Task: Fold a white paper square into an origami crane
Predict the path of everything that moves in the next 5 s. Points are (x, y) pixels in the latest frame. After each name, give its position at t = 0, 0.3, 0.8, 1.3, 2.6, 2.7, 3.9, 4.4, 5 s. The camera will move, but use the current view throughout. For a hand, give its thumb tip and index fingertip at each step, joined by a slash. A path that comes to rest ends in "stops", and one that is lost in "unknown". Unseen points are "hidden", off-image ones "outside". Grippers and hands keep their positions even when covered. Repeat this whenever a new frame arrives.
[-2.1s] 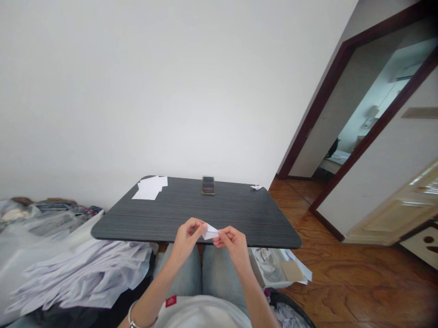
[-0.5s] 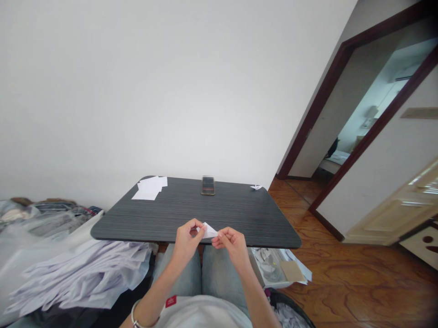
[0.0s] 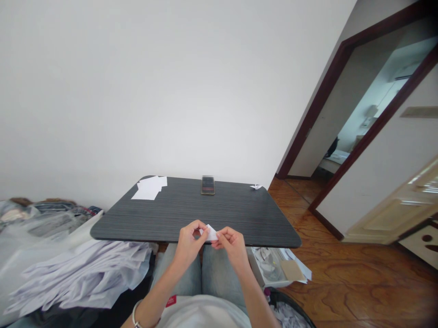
folded white origami paper: (211, 233) (209, 233) (209, 234) (211, 236) (211, 236) (211, 238) (206, 230) (212, 235) (210, 244)
left hand: (208, 230)/(208, 235) (210, 230)/(207, 226) (213, 230)/(213, 231) (212, 229)/(213, 232) (212, 230)/(212, 235) (213, 231)/(213, 238) (205, 224)/(204, 230) (210, 229)/(208, 235) (214, 236)/(215, 240)

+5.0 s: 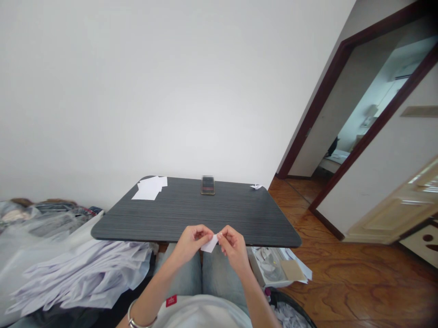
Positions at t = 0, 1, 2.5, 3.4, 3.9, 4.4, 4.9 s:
folded white origami paper: (210, 243) (215, 231) (211, 227) (211, 227) (212, 229) (212, 232) (211, 240)
left hand: (214, 235)/(215, 240) (213, 236)/(215, 227) (206, 227)/(210, 224) (205, 223)/(208, 215) (209, 226)/(212, 217) (209, 228)/(212, 221) (211, 232)/(214, 225)
right hand: (219, 234)/(221, 241) (218, 231)/(219, 239) (215, 235)/(220, 224) (218, 229)/(218, 222) (218, 228)/(216, 223) (221, 228)/(217, 228) (215, 237)/(215, 233)

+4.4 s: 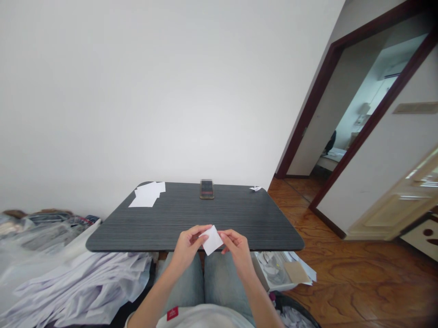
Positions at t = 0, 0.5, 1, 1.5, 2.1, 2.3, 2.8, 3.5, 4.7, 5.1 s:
left hand: (208, 235)/(212, 228) (211, 240)/(214, 232) (214, 242)/(213, 234) (207, 242)/(212, 231) (205, 241)/(212, 225) (203, 242)/(211, 225) (202, 238)/(207, 224) (201, 235)/(211, 230) (215, 241)/(214, 222) (212, 241)/(211, 226)
right hand: (221, 235)/(217, 235) (215, 245)/(215, 241) (220, 236)/(223, 240) (217, 237)/(221, 242) (216, 237)/(217, 235) (213, 239)/(215, 239) (210, 242)/(213, 240) (210, 242)/(211, 237) (213, 240)/(211, 235) (219, 239)/(216, 233)

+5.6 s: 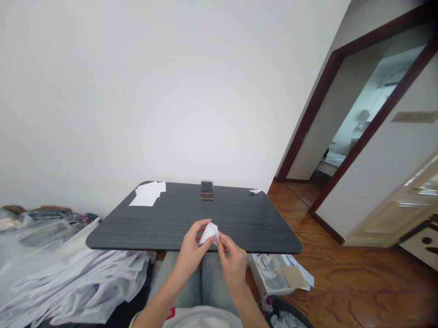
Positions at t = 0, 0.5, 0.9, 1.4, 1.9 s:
left hand: (212, 237)/(212, 222) (210, 234)/(212, 219) (210, 232)/(213, 220) (209, 232)/(213, 223) (213, 237)/(218, 233)

